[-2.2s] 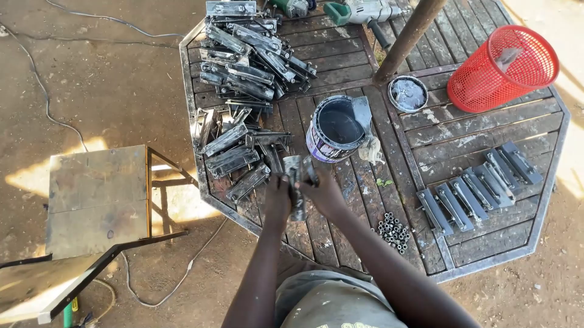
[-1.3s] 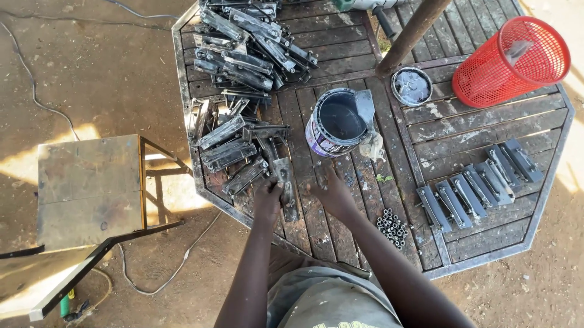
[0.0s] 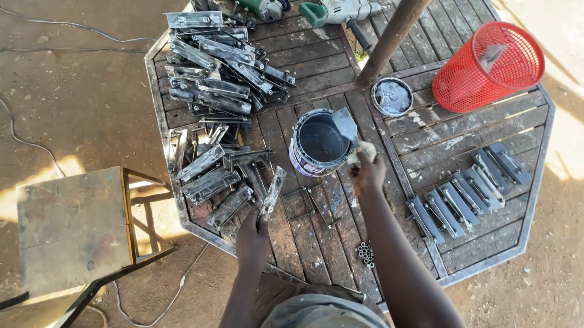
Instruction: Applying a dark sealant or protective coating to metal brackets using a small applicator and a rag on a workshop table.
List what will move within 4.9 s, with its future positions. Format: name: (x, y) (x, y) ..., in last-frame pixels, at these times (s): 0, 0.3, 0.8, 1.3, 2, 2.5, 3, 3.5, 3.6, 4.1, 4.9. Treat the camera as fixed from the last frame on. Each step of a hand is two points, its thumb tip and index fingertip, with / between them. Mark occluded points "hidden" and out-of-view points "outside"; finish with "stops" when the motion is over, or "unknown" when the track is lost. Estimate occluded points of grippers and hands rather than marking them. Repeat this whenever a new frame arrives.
metal angle bracket with holes: (273, 192) (269, 193) (267, 187) (281, 177) (293, 158) (307, 148) (311, 146) (320, 141) (318, 144) (328, 138) (339, 144)
paintbrush with rag-wrapped handle: (354, 140) (362, 129) (320, 130) (365, 135) (343, 140) (385, 118) (389, 121) (364, 129) (378, 124) (388, 139) (410, 137)
left hand: (263, 218)/(263, 212) (261, 215)/(264, 212) (261, 208)/(261, 219) (269, 206)/(269, 214) (270, 168)/(280, 176) (282, 163)/(288, 163) (281, 160)/(287, 158) (298, 148)/(307, 151) (297, 150)/(305, 153) (308, 156)/(306, 164) (314, 160)/(310, 170)
right hand: (358, 151)/(364, 151) (373, 126)/(372, 122) (318, 132)/(324, 135) (376, 124)/(376, 127) (350, 137)/(349, 131) (385, 115)/(390, 109) (388, 116)/(394, 113) (362, 126)/(366, 117) (381, 120)/(383, 114) (388, 142)/(390, 130) (402, 140)/(399, 130)

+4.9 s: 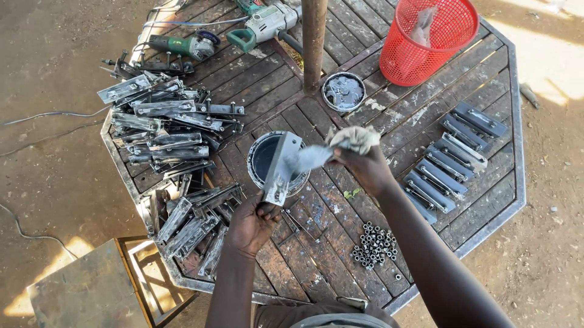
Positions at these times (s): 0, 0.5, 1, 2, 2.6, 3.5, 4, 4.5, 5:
metal angle bracket with holes: (282, 169) (276, 158) (286, 164) (295, 171) (301, 183) (269, 191) (272, 191) (277, 195) (285, 188)
paintbrush with rag-wrapped handle: (332, 149) (317, 196) (347, 159) (376, 138) (375, 131) (329, 181) (329, 172) (344, 173) (342, 149)
left hand: (262, 192)/(260, 204) (266, 182)/(267, 185) (272, 187)/(273, 190) (281, 198)/(290, 198) (277, 205)/(280, 197) (248, 217)/(256, 214) (255, 218)/(259, 221) (275, 225)/(272, 230) (268, 211)/(272, 213)
right hand: (331, 151)/(328, 141) (318, 211)/(310, 199) (339, 169)/(337, 162) (378, 138)/(381, 127) (376, 131)/(380, 123) (330, 179)/(333, 175) (330, 170)/(333, 165) (344, 169)/(349, 165) (342, 147)/(344, 141)

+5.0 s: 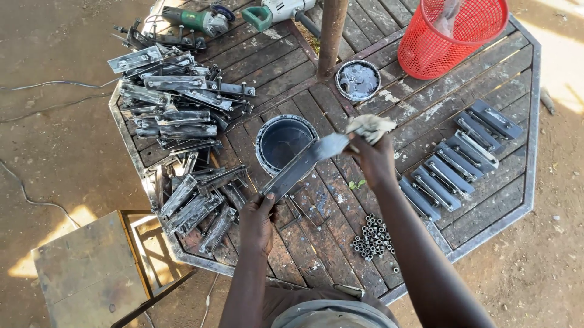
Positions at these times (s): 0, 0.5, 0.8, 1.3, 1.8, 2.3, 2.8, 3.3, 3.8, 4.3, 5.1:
metal angle bracket with holes: (290, 173) (291, 170) (299, 173) (281, 160) (273, 152) (278, 150) (281, 154) (281, 152) (270, 147) (277, 151) (253, 156)
paintbrush with rag-wrapped handle: (351, 137) (377, 130) (338, 152) (317, 158) (359, 127) (334, 143) (368, 120) (366, 123) (366, 122) (325, 134) (380, 155)
left hand: (272, 194)/(275, 196) (269, 192)/(273, 193) (268, 182)/(274, 185) (261, 178)/(266, 182) (250, 178)/(254, 183) (255, 177)/(256, 183) (257, 181)/(256, 187) (256, 177)/(256, 184) (244, 167)/(247, 174) (245, 167)/(255, 170) (233, 188)/(235, 193)
right hand: (352, 135)/(355, 128) (380, 128)/(385, 124) (339, 154)/(345, 140) (312, 163)/(313, 154) (359, 133)/(367, 122) (328, 146)/(334, 135) (355, 123)/(362, 118) (356, 129)/(359, 123) (357, 124)/(366, 114) (322, 131)/(326, 120) (387, 154)/(386, 157)

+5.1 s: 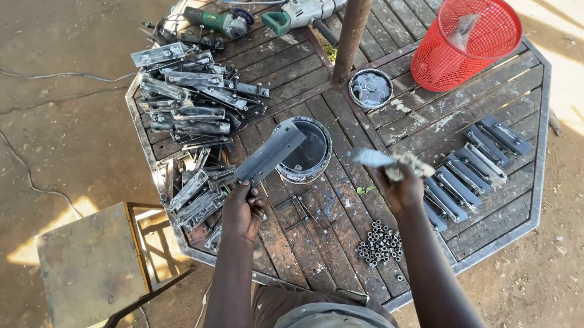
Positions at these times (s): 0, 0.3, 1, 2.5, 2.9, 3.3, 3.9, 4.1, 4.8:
metal angle bracket with holes: (270, 154) (258, 158) (244, 174) (301, 162) (298, 161) (295, 156) (291, 156) (284, 155) (279, 158)
paintbrush with rag-wrapped handle: (393, 162) (362, 208) (303, 130) (339, 148) (377, 130) (309, 159) (334, 140) (383, 123) (373, 137)
left hand: (249, 184)/(250, 188) (251, 194)/(249, 196) (228, 202)/(229, 208) (279, 175)/(285, 178) (272, 178)/(279, 181) (274, 173)/(279, 177) (267, 174)/(274, 177) (258, 176)/(261, 181) (248, 177)/(258, 185)
right hand: (401, 161)/(399, 164) (368, 206)/(366, 210) (299, 131)/(310, 130) (341, 145)/(349, 134) (380, 132)/(390, 118) (308, 165)/(308, 152) (336, 142)/(343, 126) (385, 125)/(394, 116) (377, 136)/(383, 131)

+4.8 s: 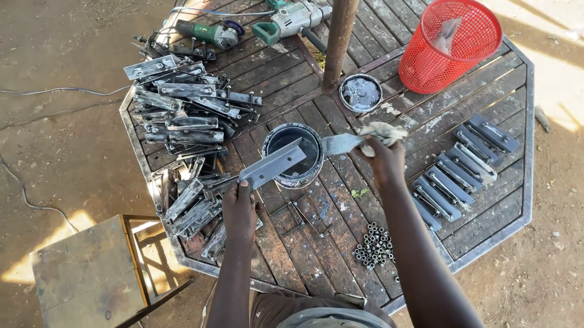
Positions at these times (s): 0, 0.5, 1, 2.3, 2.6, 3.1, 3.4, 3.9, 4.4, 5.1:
metal angle bracket with holes: (272, 164) (283, 164) (288, 183) (248, 171) (264, 165) (271, 172) (276, 172) (275, 185) (269, 181) (259, 179)
paintbrush with rag-wrapped handle: (363, 139) (337, 149) (347, 147) (356, 175) (322, 170) (351, 116) (332, 148) (354, 125) (356, 142) (360, 168)
left hand: (242, 184)/(252, 191) (254, 182)/(262, 187) (255, 194)/(257, 203) (272, 203)/(268, 209) (282, 198)/(279, 205) (285, 205)/(285, 209) (288, 205)/(287, 212) (269, 206)/(273, 214) (260, 204)/(264, 214) (251, 204)/(257, 212)
right hand: (366, 139)/(372, 133) (344, 146)/(348, 140) (354, 136)/(353, 134) (357, 169)/(364, 168) (316, 165)/(323, 160) (350, 107)/(354, 106) (331, 143)/(334, 136) (358, 118)/(358, 111) (362, 136)/(364, 128) (365, 163)/(367, 153)

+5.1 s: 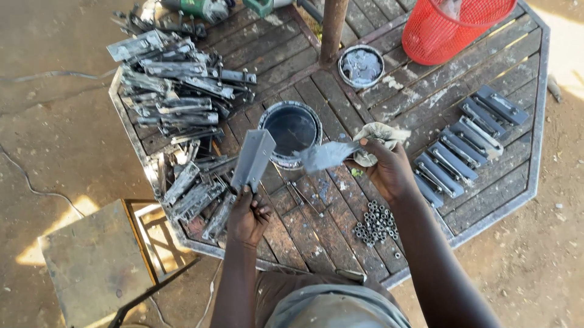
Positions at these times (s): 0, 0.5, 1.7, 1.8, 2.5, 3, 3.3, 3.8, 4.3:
metal angle bracket with holes: (253, 161) (230, 182) (238, 180) (245, 177) (268, 175) (272, 167) (274, 168) (280, 169) (290, 166)
paintbrush with rag-wrapped handle: (356, 148) (354, 198) (362, 202) stops
metal strip with two long bolts: (300, 200) (300, 200) (311, 185) (314, 187) (324, 188) (317, 178) (319, 179) (318, 179) (303, 180)
left hand: (246, 187)/(252, 195) (243, 209)/(249, 214) (257, 211)/(257, 217) (264, 208)/(263, 215) (285, 213)/(279, 220) (294, 206)/(290, 214) (296, 208)/(292, 214) (299, 208)/(297, 214) (305, 204)/(306, 211)
right hand: (361, 141)/(364, 131) (369, 191)/(391, 191) (319, 201)/(326, 193) (333, 208)/(333, 211) (333, 198)/(343, 207) (328, 182)/(326, 191) (330, 183)/(330, 192) (329, 183)/(328, 193) (321, 185)/(318, 171)

